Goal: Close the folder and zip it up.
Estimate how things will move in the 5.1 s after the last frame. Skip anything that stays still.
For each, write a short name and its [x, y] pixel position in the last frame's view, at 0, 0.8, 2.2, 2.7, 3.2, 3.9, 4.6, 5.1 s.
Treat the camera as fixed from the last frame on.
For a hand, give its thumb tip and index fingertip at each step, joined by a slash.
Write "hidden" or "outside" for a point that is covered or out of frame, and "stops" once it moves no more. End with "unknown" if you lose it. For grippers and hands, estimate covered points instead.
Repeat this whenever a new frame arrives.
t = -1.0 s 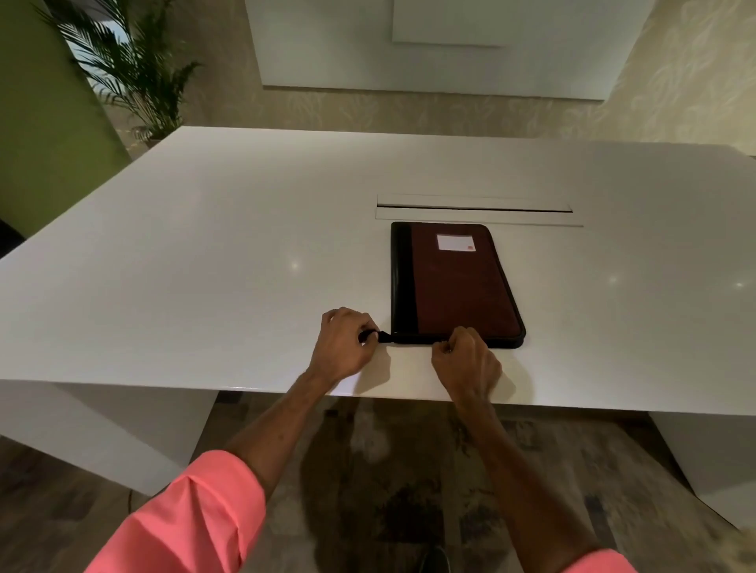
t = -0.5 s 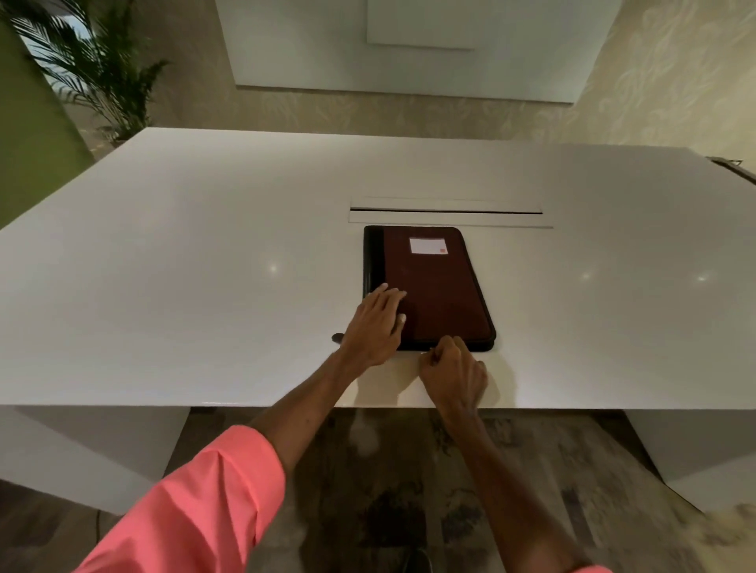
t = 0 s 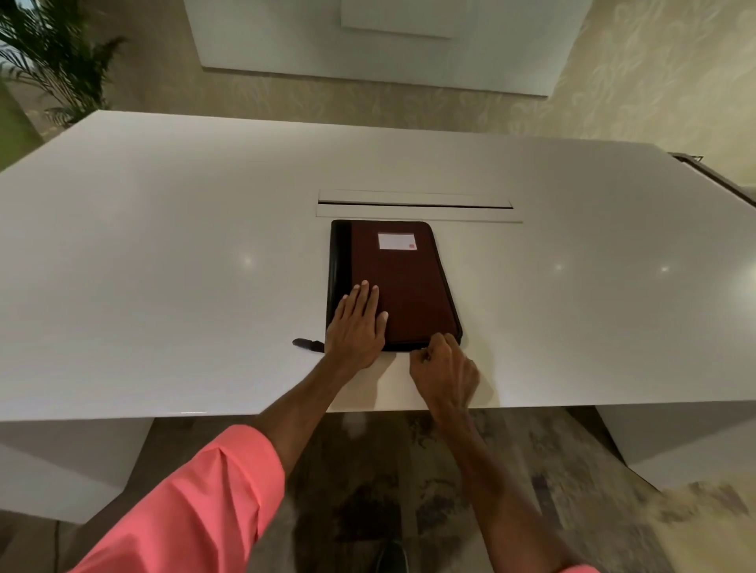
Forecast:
folder's metal zipper pull: [423, 352] [461, 316] [450, 278] [444, 253] [437, 232] [427, 219] [387, 218] [354, 217]
left hand: [383, 311]/[372, 285] [381, 316]/[373, 289] [374, 268]/[357, 246] [373, 269]/[356, 248] [365, 252]/[356, 251] [360, 244]/[340, 224] stops
right hand: [423, 354]/[429, 362] [470, 315]/[474, 322] [456, 276]/[460, 282] [450, 250]/[453, 257] [443, 231]/[446, 237] [430, 221]/[429, 223] [386, 215]/[389, 216] [355, 210]/[356, 212]

